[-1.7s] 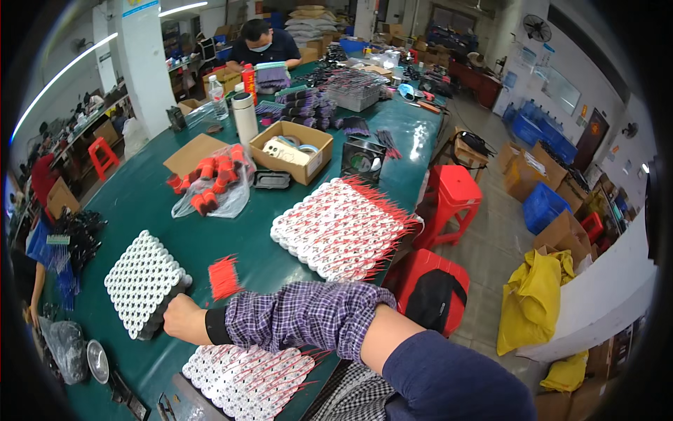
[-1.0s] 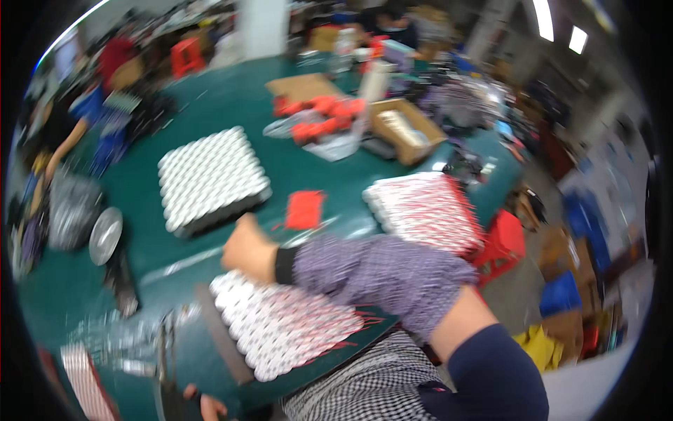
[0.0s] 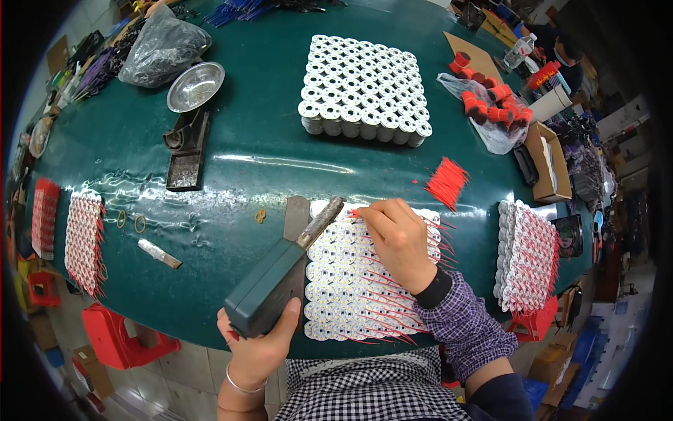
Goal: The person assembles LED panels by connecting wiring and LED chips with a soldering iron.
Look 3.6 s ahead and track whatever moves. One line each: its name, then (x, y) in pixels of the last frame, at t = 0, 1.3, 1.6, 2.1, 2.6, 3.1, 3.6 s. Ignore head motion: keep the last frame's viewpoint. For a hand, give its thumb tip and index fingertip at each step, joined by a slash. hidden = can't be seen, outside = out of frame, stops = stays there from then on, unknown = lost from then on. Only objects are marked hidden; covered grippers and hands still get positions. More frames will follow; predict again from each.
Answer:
dark green soldering gun: (273, 278) (274, 274) (270, 275) (284, 273) (285, 275) (253, 288) (281, 291)
small bunch of red wires: (356, 214) (353, 216) (350, 220) (346, 224) (346, 223) (355, 222) (350, 235)
left hand: (298, 312)/(274, 278) (295, 298)/(279, 288) (287, 301)/(269, 280) (299, 297)/(288, 283) (300, 299)/(289, 291) (274, 319)/(250, 284) (301, 314)/(286, 301)
right hand: (371, 224)/(364, 212) (368, 228)/(364, 215) (365, 232)/(363, 219) (364, 235)/(357, 221) (362, 235)/(357, 223) (372, 237)/(369, 222) (366, 247)/(360, 236)

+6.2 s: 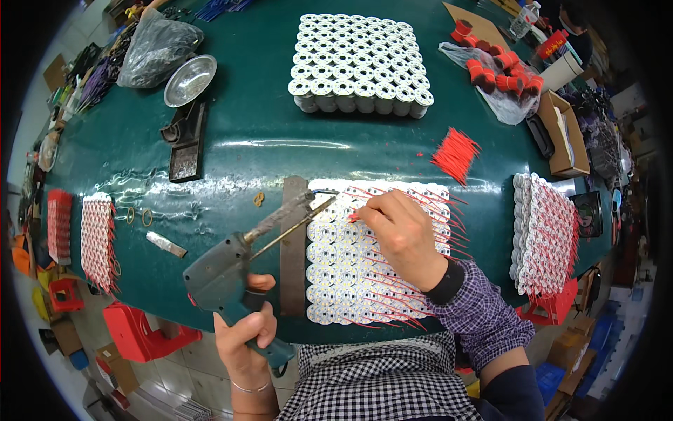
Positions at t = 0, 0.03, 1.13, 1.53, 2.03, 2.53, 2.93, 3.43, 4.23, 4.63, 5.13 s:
dark green soldering gun: (231, 274) (229, 273) (286, 280) (262, 295) (282, 296) (292, 295) (280, 299) (292, 294) (287, 290) (290, 291) (277, 302)
small bunch of red wires: (354, 217) (353, 218) (349, 221) (348, 221) (352, 232) stops
left hand: (263, 312)/(252, 276) (257, 315)/(251, 276) (305, 304)/(295, 294) (293, 320)/(278, 301) (304, 320)/(293, 305) (309, 319)/(301, 306) (300, 322)/(291, 310) (309, 318)/(300, 308) (305, 314)/(296, 304) (309, 314)/(301, 306) (297, 320)/(289, 315)
right hand: (371, 224)/(367, 216) (371, 223)/(367, 215) (367, 231)/(361, 221) (366, 230)/(361, 221) (375, 241)/(364, 232) (373, 245)/(367, 237) (376, 241)/(367, 233) (372, 244)/(367, 236) stops

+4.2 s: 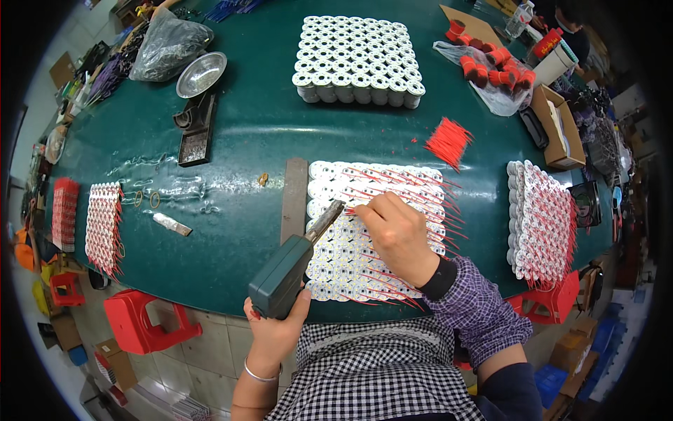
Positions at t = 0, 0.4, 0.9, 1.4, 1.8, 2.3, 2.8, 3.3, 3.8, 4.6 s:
dark green soldering gun: (286, 268) (289, 269) (276, 281) (281, 277) (273, 283) (287, 283) (248, 298) (262, 302) (292, 296) (278, 305)
small bunch of red wires: (351, 210) (352, 211) (351, 211) (353, 215) (347, 217) (346, 217) (345, 219) (353, 230) stops
left hand: (304, 293)/(294, 282) (307, 293)/(299, 284) (295, 300)/(288, 294) (303, 300)/(292, 282) (295, 307)/(280, 284) (303, 305)/(292, 285) (284, 317)/(269, 296) (289, 322)/(271, 294) (307, 320)/(299, 299) (300, 325)/(291, 305)
right hand: (369, 223)/(366, 215) (367, 222)/(366, 215) (365, 222)/(364, 215) (367, 223)/(365, 217) (362, 227)/(359, 220) (362, 229)/(358, 218) (362, 229)/(356, 219) (371, 240)/(364, 231) stops

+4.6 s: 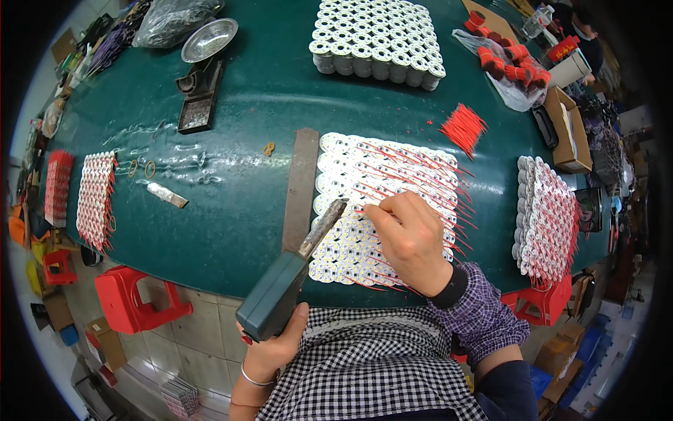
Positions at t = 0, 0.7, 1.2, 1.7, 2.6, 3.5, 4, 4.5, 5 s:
dark green soldering gun: (278, 286) (284, 283) (286, 286) (288, 282) (275, 298) (277, 301) (261, 295) (257, 287) (264, 288)
small bunch of red wires: (361, 210) (355, 214) (356, 213) (356, 212) (362, 224) (361, 227) hidden hidden hidden
left hand: (299, 309)/(292, 287) (300, 307)/(294, 286) (301, 306)/(297, 294) (306, 305)/(299, 296) (293, 317)/(286, 295) (303, 323)/(299, 312) (289, 313)/(274, 288) (287, 304)/(270, 279) (292, 306)/(279, 283)
right hand: (381, 223)/(374, 211) (375, 225)/(367, 218) (376, 225)/(367, 217) (376, 226)/(368, 217) (378, 232)/(376, 230) (378, 236)/(373, 232) (430, 176)/(429, 174) (462, 134)/(462, 132) (466, 131)/(466, 129)

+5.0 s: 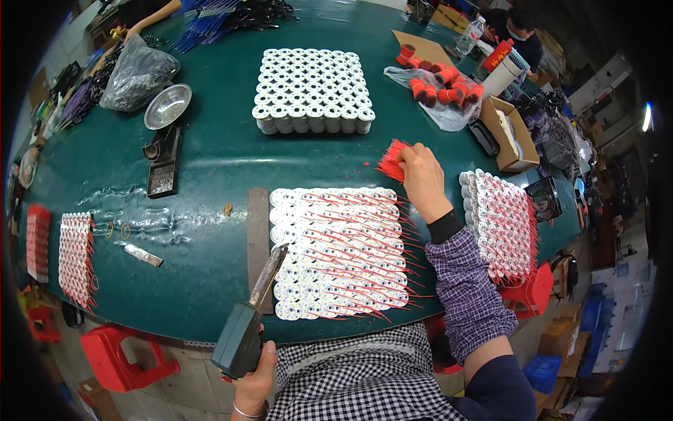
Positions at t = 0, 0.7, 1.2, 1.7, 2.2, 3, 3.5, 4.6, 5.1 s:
dark green soldering gun: (241, 332) (245, 335) (242, 341) (241, 338) (246, 340) (263, 347) (251, 357) (267, 361) (265, 362)
small bunch of red wires: (397, 161) (366, 171) (353, 192) (337, 219) (314, 275) (310, 278) (309, 278) (319, 289) (318, 288)
left hand: (269, 345)/(253, 326) (270, 348)/(255, 329) (273, 354)/(255, 333) (270, 355)/(252, 333) (275, 359)/(254, 334) (282, 359)/(272, 346) (272, 366)/(261, 354) (284, 371)/(274, 360) (283, 372)/(274, 362)
right hand: (404, 162)/(403, 160) (377, 171)/(376, 173) (369, 174)/(368, 173) (359, 225)/(348, 218) (328, 281)/(323, 274) (327, 286)/(320, 275) (326, 286)/(320, 275) (336, 295)/(327, 285) (336, 298)/(329, 285)

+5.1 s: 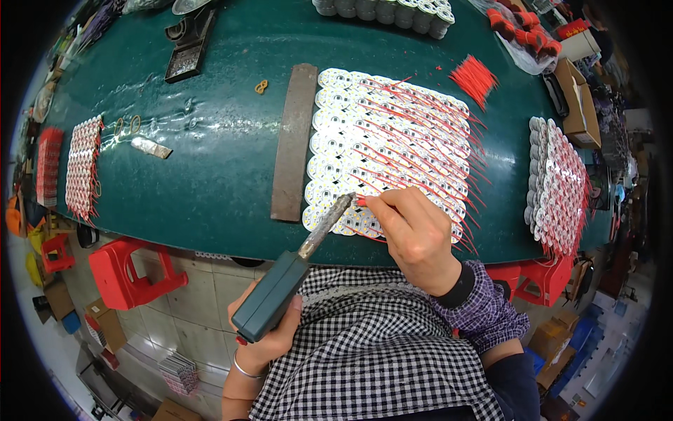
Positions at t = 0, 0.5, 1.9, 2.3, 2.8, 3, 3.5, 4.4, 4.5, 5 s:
dark green soldering gun: (277, 287) (272, 290) (263, 293) (275, 292) (253, 312) (254, 314) (272, 305) (272, 307) (273, 305) (257, 306)
small bunch of red wires: (362, 201) (362, 202) (353, 207) (353, 206) (355, 204) (357, 210) (358, 223) (355, 223) (354, 223) (344, 225)
left hand: (295, 302)/(287, 288) (293, 302)/(284, 289) (290, 306)/(278, 290) (292, 303)/(284, 289) (277, 314)/(271, 295) (280, 317)/(276, 297) (293, 317)/(285, 304) (292, 318)/(286, 304) (293, 317)/(286, 303) (277, 317)/(268, 296)
right hand: (381, 219)/(376, 199) (384, 214)/(373, 199) (373, 221)/(367, 206) (373, 221)/(366, 205) (372, 220)/(367, 203) (373, 224)/(370, 211) (376, 232)/(368, 220) (375, 236)/(367, 220) (375, 236)/(367, 220) (364, 239)/(359, 224)

